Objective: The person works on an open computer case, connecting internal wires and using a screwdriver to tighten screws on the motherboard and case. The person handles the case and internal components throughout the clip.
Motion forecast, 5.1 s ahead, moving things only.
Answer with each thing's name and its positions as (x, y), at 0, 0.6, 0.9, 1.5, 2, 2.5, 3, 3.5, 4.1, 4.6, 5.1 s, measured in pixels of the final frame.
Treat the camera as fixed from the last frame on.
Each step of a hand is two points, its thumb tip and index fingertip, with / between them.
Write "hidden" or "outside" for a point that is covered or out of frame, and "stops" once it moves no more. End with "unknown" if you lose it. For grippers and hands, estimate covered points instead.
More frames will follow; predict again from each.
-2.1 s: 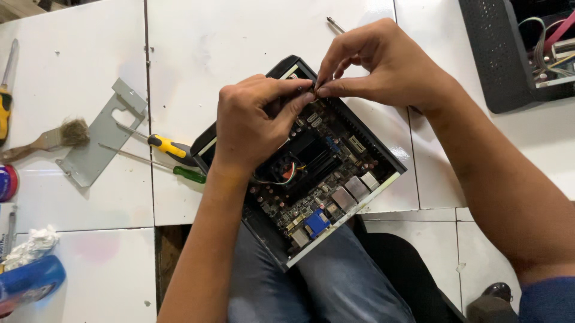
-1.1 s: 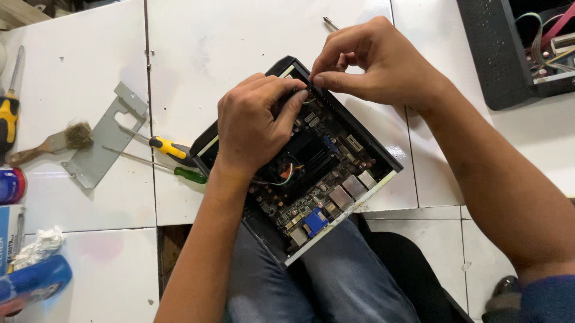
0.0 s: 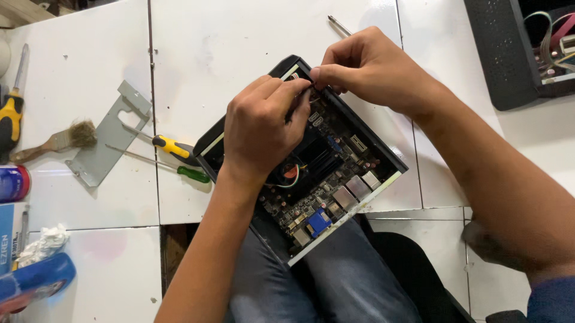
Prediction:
open black computer case with orange-centred fan: (302, 163) (301, 163) (301, 164) (288, 166) (287, 164) (298, 175) (293, 174) (300, 169) (315, 167) (313, 171) (318, 171)
bundle of thin internal wires: (313, 93) (301, 90) (295, 88) (283, 85) (287, 96) (276, 115) (270, 117) (270, 122) (285, 131) (286, 128) (287, 142)
left hand: (307, 89)/(305, 87) (307, 91)/(303, 108) (296, 99)/(302, 106) (292, 94)/(292, 74) (259, 97)/(266, 92) (253, 140)/(243, 110) (251, 120)/(244, 97) (261, 129)/(251, 124) (279, 156)/(269, 157) (266, 156)/(279, 121) (294, 179)/(292, 164)
right hand: (309, 74)/(326, 92) (311, 67)/(321, 74) (312, 70)/(322, 77) (310, 88)/(312, 73) (311, 112)/(322, 105) (286, 108)/(283, 93) (279, 113)/(275, 110) (285, 117)/(276, 115) (311, 112)/(300, 123) (300, 120)/(294, 121) (304, 134)/(297, 136)

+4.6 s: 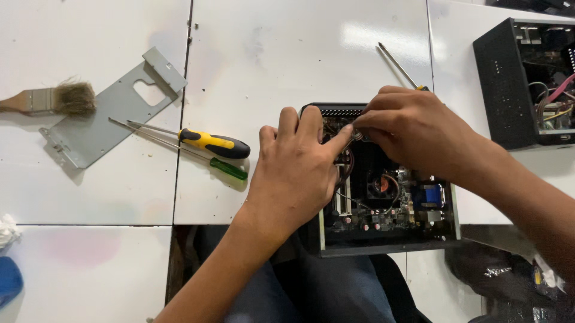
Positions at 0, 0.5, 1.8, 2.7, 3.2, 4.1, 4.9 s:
bundle of thin internal wires: (350, 135) (347, 149) (338, 154) (346, 150) stops
left hand: (326, 160)/(349, 127) (354, 186)/(345, 171) (324, 143)/(317, 101) stops
right hand: (361, 129)/(354, 130) (362, 144)/(358, 145) (331, 126)/(349, 134) (330, 122)/(342, 123) stops

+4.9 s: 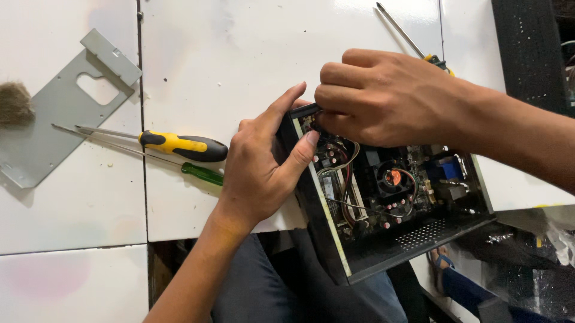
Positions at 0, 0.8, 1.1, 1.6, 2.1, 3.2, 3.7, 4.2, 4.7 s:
right hand: (316, 112)/(336, 110) (326, 120)/(348, 107) (325, 114)/(348, 108) (326, 105)/(354, 114) (325, 111)/(352, 108) (323, 116)/(346, 106) (320, 112)/(349, 111) stops

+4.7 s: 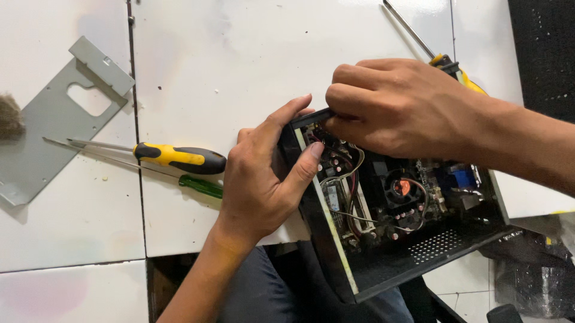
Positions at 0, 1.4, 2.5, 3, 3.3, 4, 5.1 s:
bundle of thin internal wires: (346, 148) (342, 147) (352, 135) (349, 136) (350, 149) (346, 146) (336, 147)
left hand: (318, 147)/(307, 99) (317, 148)/(308, 101) (314, 150)/(310, 104) (316, 150)/(312, 107) (316, 149)/(314, 109) (321, 148)/(309, 124) (321, 146)/(327, 131)
right hand: (323, 117)/(353, 122) (337, 125)/(348, 120) (374, 119)/(373, 110) (364, 114)/(364, 106) (354, 141)/(357, 138) (347, 139)/(344, 132) (336, 147)/(337, 136)

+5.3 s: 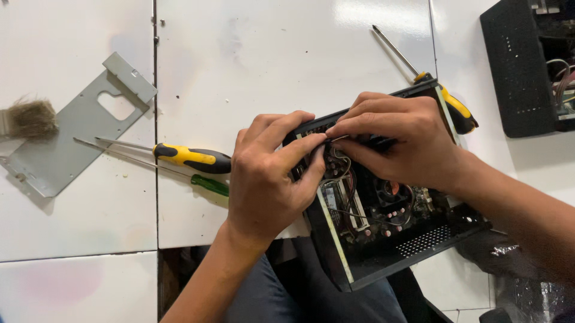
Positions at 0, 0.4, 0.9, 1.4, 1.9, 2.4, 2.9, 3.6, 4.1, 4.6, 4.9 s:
left hand: (320, 146)/(326, 135) (324, 144)/(326, 133) (305, 137)/(304, 114) (304, 138)/(305, 116) (304, 137)/(305, 117) (304, 137)/(304, 116) (303, 137)/(305, 115) (306, 135)/(304, 116) (306, 135)/(306, 116) stops
right hand: (332, 141)/(331, 133) (331, 140)/(331, 132) (326, 133)/(338, 129) (324, 135)/(339, 134) (325, 136)/(320, 125) (333, 132)/(328, 126) (326, 136)/(326, 129) (325, 132)/(323, 127) (335, 137)/(336, 132) (338, 137)/(338, 139) (333, 129)/(336, 130)

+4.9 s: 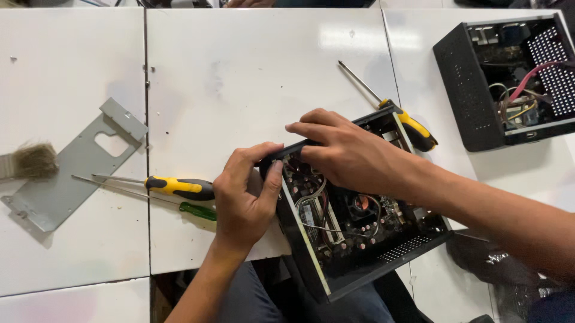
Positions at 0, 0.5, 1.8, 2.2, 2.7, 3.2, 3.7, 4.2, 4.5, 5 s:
open black computer case with orange-centred fan: (355, 204) (353, 206) (358, 212) (359, 211) (366, 205) (365, 203) (359, 203) (344, 204) stops
long yellow and black screwdriver: (387, 105) (387, 105) (387, 105) (387, 105) (387, 105) (403, 97) (414, 75) (404, 86) stops
bundle of thin internal wires: (310, 176) (303, 176) (315, 160) stops
left hand: (278, 162)/(279, 147) (278, 164)/(280, 148) (284, 165)/(284, 150) (281, 156)/(282, 148) (280, 158)/(285, 152) (281, 158)/(280, 148) (373, 225)/(380, 160) (355, 220)/(366, 162) (356, 217)/(363, 164) (366, 223)/(369, 167)
right hand: (305, 155)/(308, 155) (301, 153)/(310, 155) (365, 148)/(357, 122) (365, 116)/(354, 112) (403, 74)/(403, 67) (402, 117)/(403, 98) (380, 124)/(384, 90) (369, 126)/(381, 118) stops

